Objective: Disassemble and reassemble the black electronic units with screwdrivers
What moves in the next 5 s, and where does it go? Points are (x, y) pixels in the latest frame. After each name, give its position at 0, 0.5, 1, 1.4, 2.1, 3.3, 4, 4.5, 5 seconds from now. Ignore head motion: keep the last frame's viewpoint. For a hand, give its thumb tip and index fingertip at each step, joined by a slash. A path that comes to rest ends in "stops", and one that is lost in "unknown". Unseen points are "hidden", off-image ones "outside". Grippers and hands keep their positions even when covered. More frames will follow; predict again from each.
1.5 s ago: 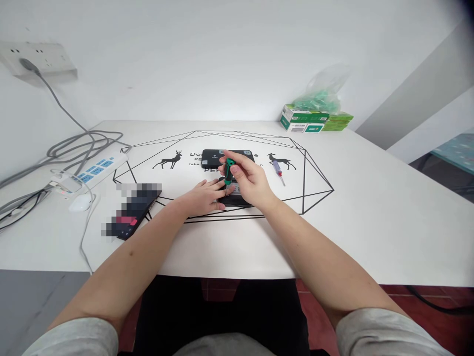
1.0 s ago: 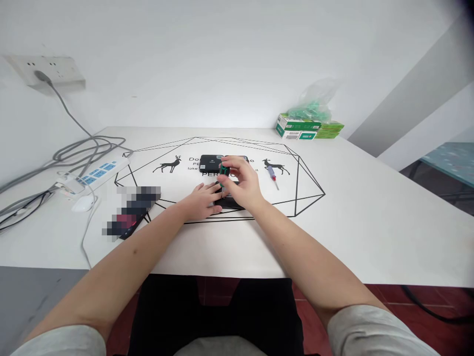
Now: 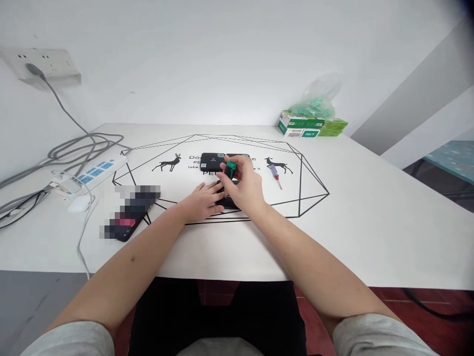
right hand: (218, 174)/(227, 161) (238, 170)/(222, 161) (225, 174)/(226, 158) (236, 172)/(222, 160) (228, 174)/(222, 157) (221, 175)/(221, 153) (225, 174)/(223, 151) (223, 174)/(223, 153) (225, 172)/(226, 151)

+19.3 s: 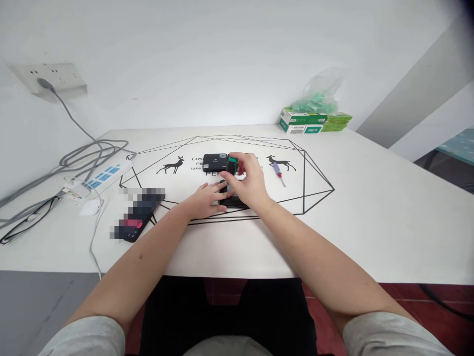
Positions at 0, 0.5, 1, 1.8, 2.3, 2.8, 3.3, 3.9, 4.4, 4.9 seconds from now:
green and black screwdriver: (231, 169) (231, 171) (229, 171) (230, 171) (232, 170) (233, 168) (232, 170) (231, 170) (234, 167) (254, 156)
left hand: (228, 210)/(235, 195) (228, 209)/(235, 196) (228, 209)/(235, 197) (228, 209)/(234, 200) (229, 209)/(237, 189) (228, 209)/(236, 189) (228, 210)/(237, 190) (228, 210)/(237, 190) (228, 210)/(236, 191) (235, 213)/(237, 184)
right hand: (224, 173)/(228, 156) (223, 173)/(225, 154) (223, 175)/(224, 154) (228, 175)/(222, 156) (225, 174)/(223, 157) (227, 173)/(227, 154) (225, 174)/(225, 156) (225, 174)/(224, 158) (228, 171)/(228, 153) (248, 159)/(251, 142)

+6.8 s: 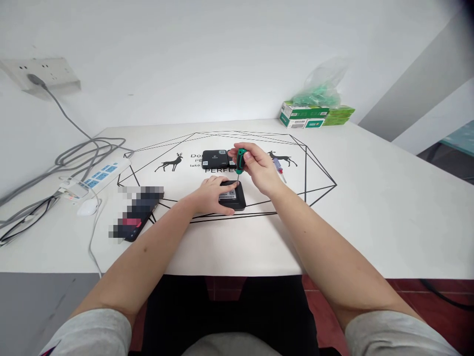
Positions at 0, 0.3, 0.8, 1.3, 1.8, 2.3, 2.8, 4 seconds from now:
right hand: (243, 153)/(231, 147) (236, 157)/(231, 147) (241, 156)/(235, 144) (244, 156)/(237, 144) (246, 156)/(235, 141) (243, 158)/(238, 144) (243, 159)/(239, 145) (237, 158)/(238, 134)

